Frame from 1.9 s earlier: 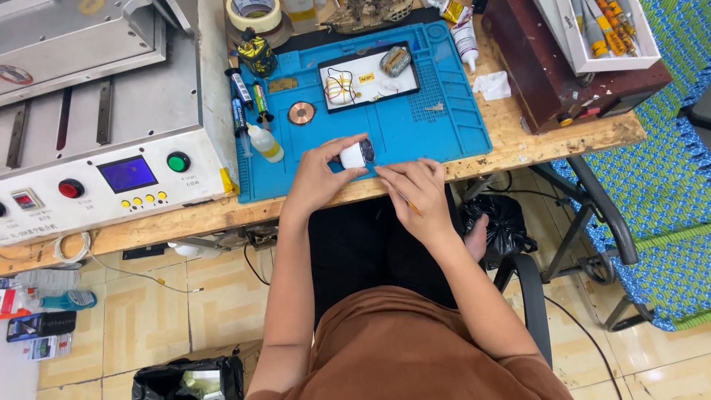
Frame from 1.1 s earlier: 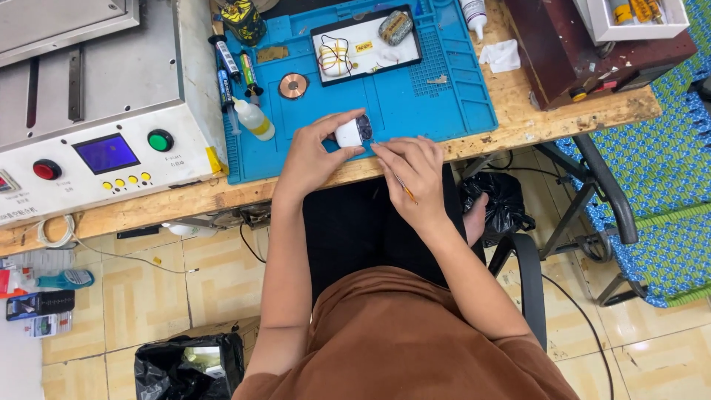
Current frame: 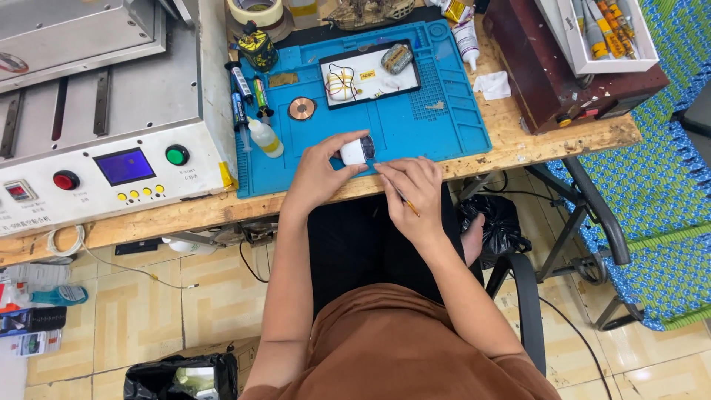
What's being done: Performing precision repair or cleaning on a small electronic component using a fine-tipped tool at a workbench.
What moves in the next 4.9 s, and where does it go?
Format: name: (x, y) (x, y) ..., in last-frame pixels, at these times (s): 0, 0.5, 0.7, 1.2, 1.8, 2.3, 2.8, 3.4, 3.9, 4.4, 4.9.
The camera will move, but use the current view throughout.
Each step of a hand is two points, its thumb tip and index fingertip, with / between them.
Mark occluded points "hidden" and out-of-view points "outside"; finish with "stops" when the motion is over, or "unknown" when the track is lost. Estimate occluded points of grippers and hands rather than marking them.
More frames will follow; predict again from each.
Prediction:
small white earbud charging case: (357, 151) (351, 152) (345, 150) (331, 153) (335, 163) stops
metal tweezers with yellow end: (396, 188) (415, 174) (432, 148) (418, 147) (415, 151) (413, 151) (413, 154) (410, 179) (405, 185) (400, 187) (399, 187)
left hand: (367, 168)/(368, 129) (360, 165)/(367, 136) (357, 159)/(361, 147) (346, 152)/(346, 135) (354, 161)/(354, 154) (361, 160)/(356, 149) (356, 157)/(356, 150) (360, 159)/(358, 154) (360, 158)/(357, 156) stops
right hand: (382, 174)/(374, 166) (401, 165)/(391, 162) (424, 140)/(411, 138) (407, 140)/(396, 141) (404, 145)/(395, 147) (401, 145)/(394, 147) (400, 146)/(392, 149) (391, 175)/(392, 167) (379, 177)/(379, 172) (376, 181)/(374, 175) (376, 181)/(374, 175)

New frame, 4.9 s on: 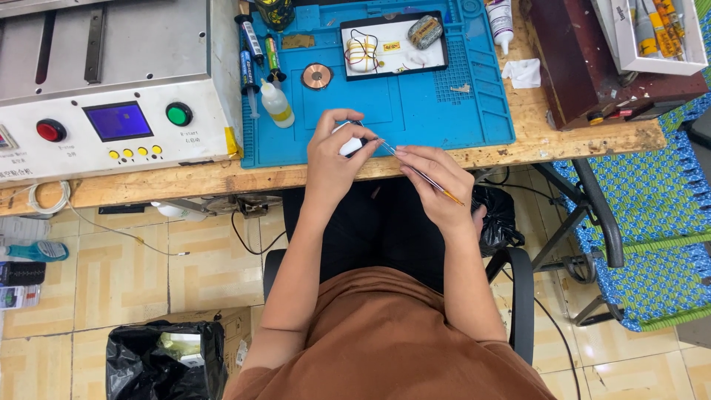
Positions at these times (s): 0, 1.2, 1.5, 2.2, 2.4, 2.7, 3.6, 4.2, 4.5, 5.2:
small white earbud charging case: (349, 141) (368, 135) (371, 138) (376, 142) (375, 144) (372, 142) stops
metal tweezers with yellow end: (421, 172) (430, 165) (422, 170) (415, 178) (418, 177) (421, 176) (407, 184) (408, 181) (408, 181) (414, 176)
left hand: (380, 138)/(374, 136) (388, 151)/(376, 119) (387, 152)/(386, 113) (383, 157)/(396, 118) (382, 159)/(391, 121) (381, 159)/(385, 121) (384, 159)/(376, 116) stops
right hand: (397, 163)/(395, 157) (408, 153)/(406, 155) (402, 155)/(399, 149) (403, 162)/(397, 156) (400, 159)/(397, 155) (405, 160)/(402, 156) (394, 166)/(389, 163) (394, 165)/(390, 161) (397, 167)/(390, 161) (397, 160)/(394, 155)

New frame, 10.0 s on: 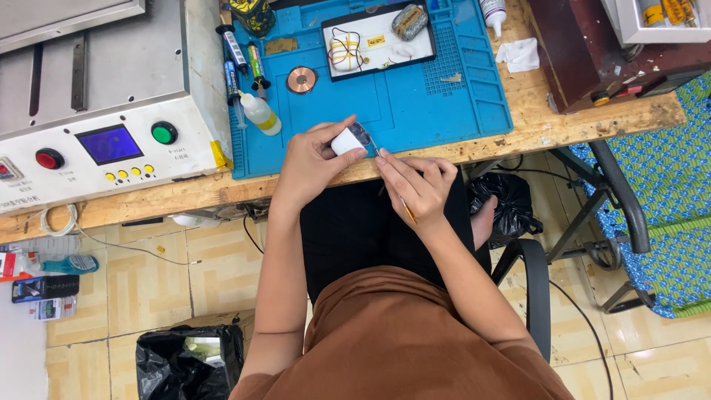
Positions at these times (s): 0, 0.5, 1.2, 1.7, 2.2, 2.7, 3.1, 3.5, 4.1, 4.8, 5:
right hand: (379, 165)/(375, 160) (373, 157)/(369, 152) (382, 170)/(378, 165) (375, 161)/(369, 155) (371, 155)/(364, 148) (380, 159)/(372, 153) (383, 161)/(376, 155) (386, 171)/(378, 167) stops

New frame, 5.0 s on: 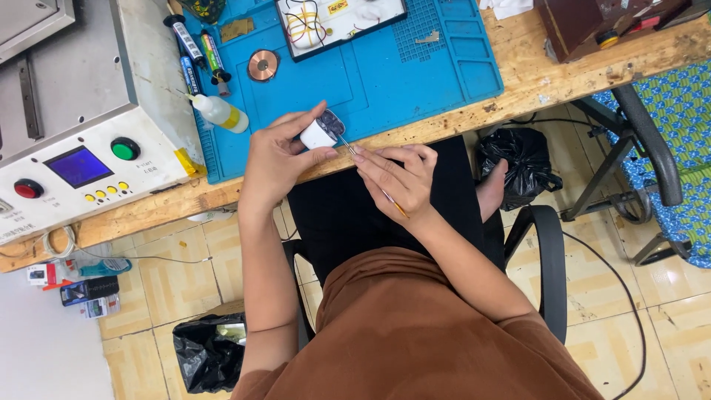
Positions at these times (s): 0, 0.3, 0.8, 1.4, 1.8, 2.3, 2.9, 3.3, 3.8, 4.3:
metal tweezers with yellow end: (372, 176) (370, 173) (366, 171) (366, 175) (367, 172) (366, 170) (361, 168) (357, 168) (362, 173) (364, 182)
right hand: (358, 165)/(352, 160) (355, 158)/(346, 156) (351, 154)/(340, 149) (347, 159)/(339, 156) (351, 154)/(340, 149) (352, 153)/(342, 148) (346, 153)/(338, 147) (341, 150)/(331, 145) (350, 159)/(340, 155) (350, 164)/(341, 161)

